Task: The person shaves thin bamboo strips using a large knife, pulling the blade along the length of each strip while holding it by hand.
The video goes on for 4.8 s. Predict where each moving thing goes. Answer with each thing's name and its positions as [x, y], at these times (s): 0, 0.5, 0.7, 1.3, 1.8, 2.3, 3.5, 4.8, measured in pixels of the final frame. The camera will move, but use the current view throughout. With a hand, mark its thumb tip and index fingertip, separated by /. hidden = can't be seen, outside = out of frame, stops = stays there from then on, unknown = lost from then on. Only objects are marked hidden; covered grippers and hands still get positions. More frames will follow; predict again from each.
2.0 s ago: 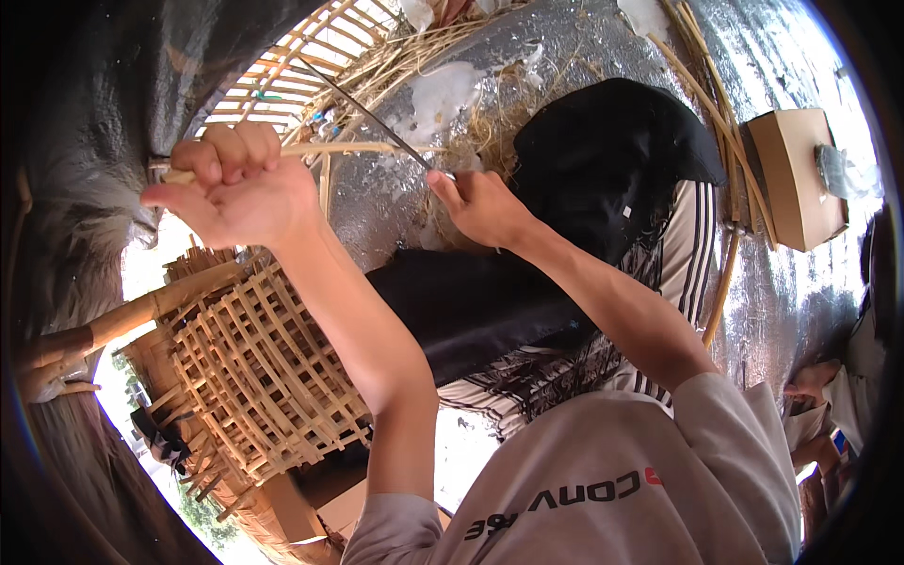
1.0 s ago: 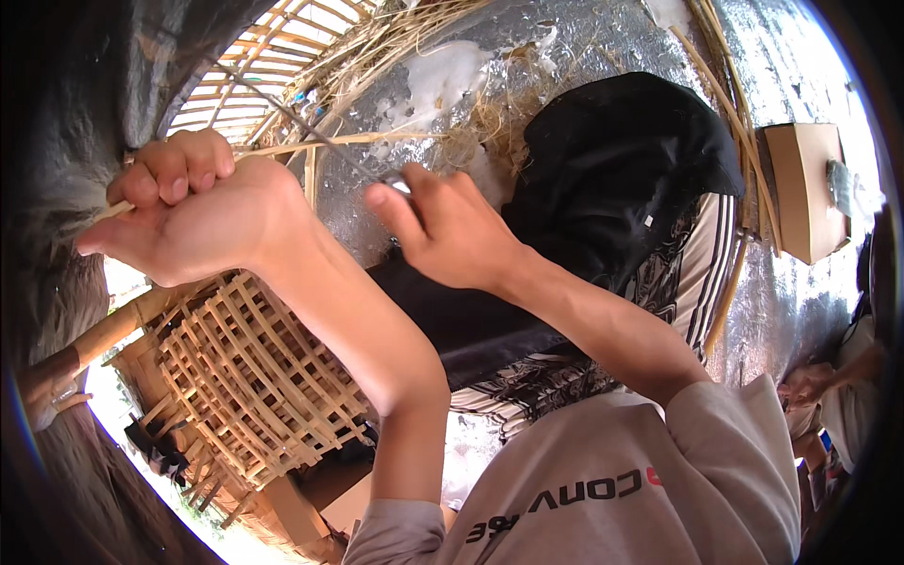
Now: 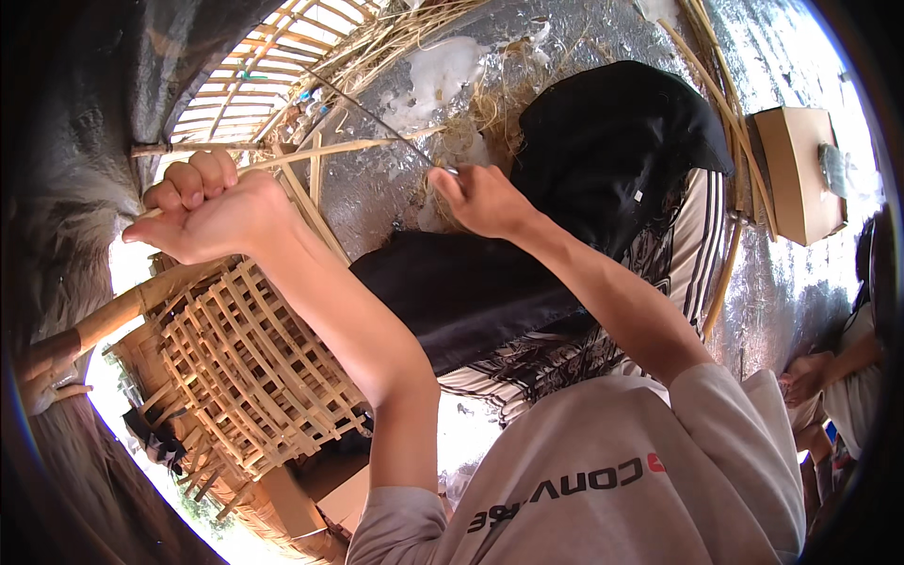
large knife: [393, 131] [406, 131] [370, 129] [392, 130] [477, 153] [491, 163] [403, 145] [269, 191]
thin bamboo strip: [294, 157] [293, 163] [293, 137] [298, 145] [294, 144] [252, 164] [460, 249] [255, 267]
left hand: [116, 245]/[181, 213] [125, 238]/[187, 218] [120, 209]/[191, 187] [117, 210]/[182, 199] [121, 219]/[167, 192] [98, 288]/[131, 280] [313, 122]/[359, 117] [158, 329]/[217, 306]
right hand: [429, 169]/[458, 189] [433, 172]/[459, 189] [431, 178]/[451, 191] [434, 170]/[453, 195] [506, 193]/[524, 222] [530, 200]/[553, 246] [468, 267]/[483, 247] [365, 260]/[401, 265]

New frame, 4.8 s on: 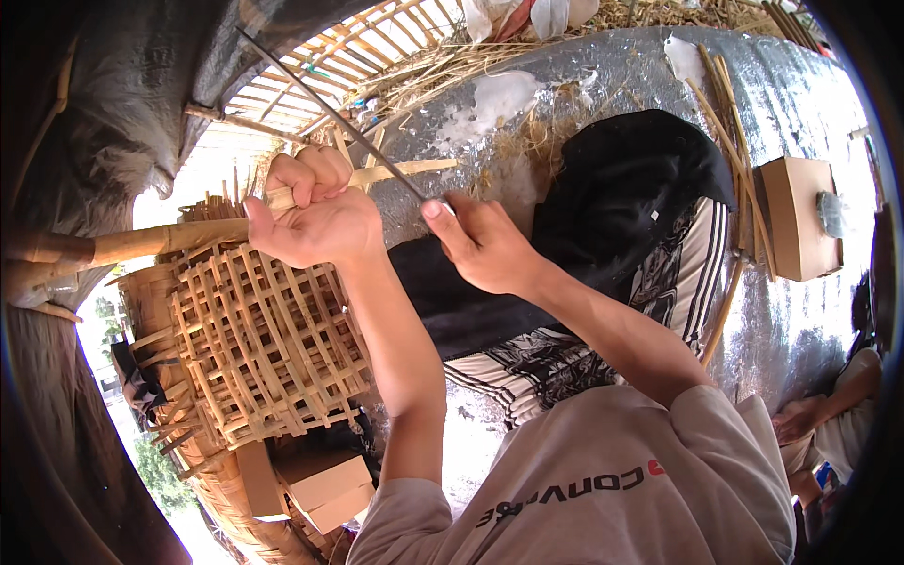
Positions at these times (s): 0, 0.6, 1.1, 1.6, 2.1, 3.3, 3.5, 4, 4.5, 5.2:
large knife: [362, 140] [395, 159] [362, 147] [378, 145] [355, 122] [387, 143] [399, 145] [359, 165] [447, 175] [499, 185]
thin bamboo strip: [353, 178] [348, 168] [343, 148] [364, 126] [365, 115] [366, 133] [358, 147] [355, 146] [346, 163] [347, 156]
left hand: [238, 201]/[301, 205] [214, 205]/[266, 204] [199, 176]/[253, 156] [231, 139]/[285, 127] [227, 136]/[285, 127] [223, 169]/[287, 160] [213, 184]/[273, 176] [209, 190]/[262, 178] [200, 198]/[242, 190] [198, 184]/[244, 179]
right hand: [432, 213]/[454, 235] [430, 210]/[452, 230] [418, 206]/[444, 223] [422, 182]/[441, 205] [427, 180]/[445, 199] [433, 179]/[446, 201] [430, 189]/[447, 210] [435, 215]/[454, 225] [479, 213]/[498, 234] [520, 218]/[542, 252]

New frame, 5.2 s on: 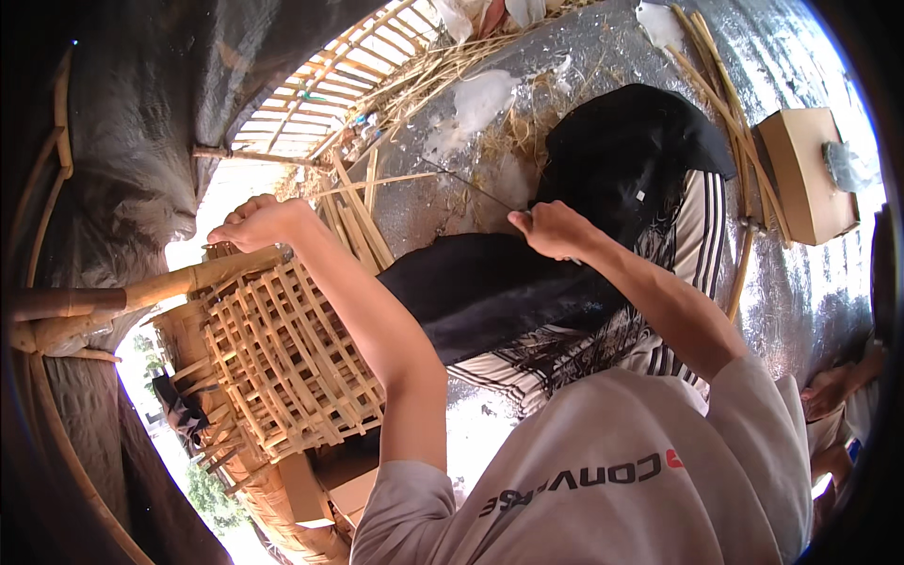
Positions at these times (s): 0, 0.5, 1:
large knife: [483, 192] [501, 200] [376, 204]
thin bamboo strip: [332, 191] [339, 192] [348, 205]
left hand: [206, 238]/[244, 228] [206, 242]/[243, 227] [232, 266]/[281, 253]
right hand: [507, 222]/[536, 250] [531, 221]/[559, 248] [423, 233]/[450, 248]

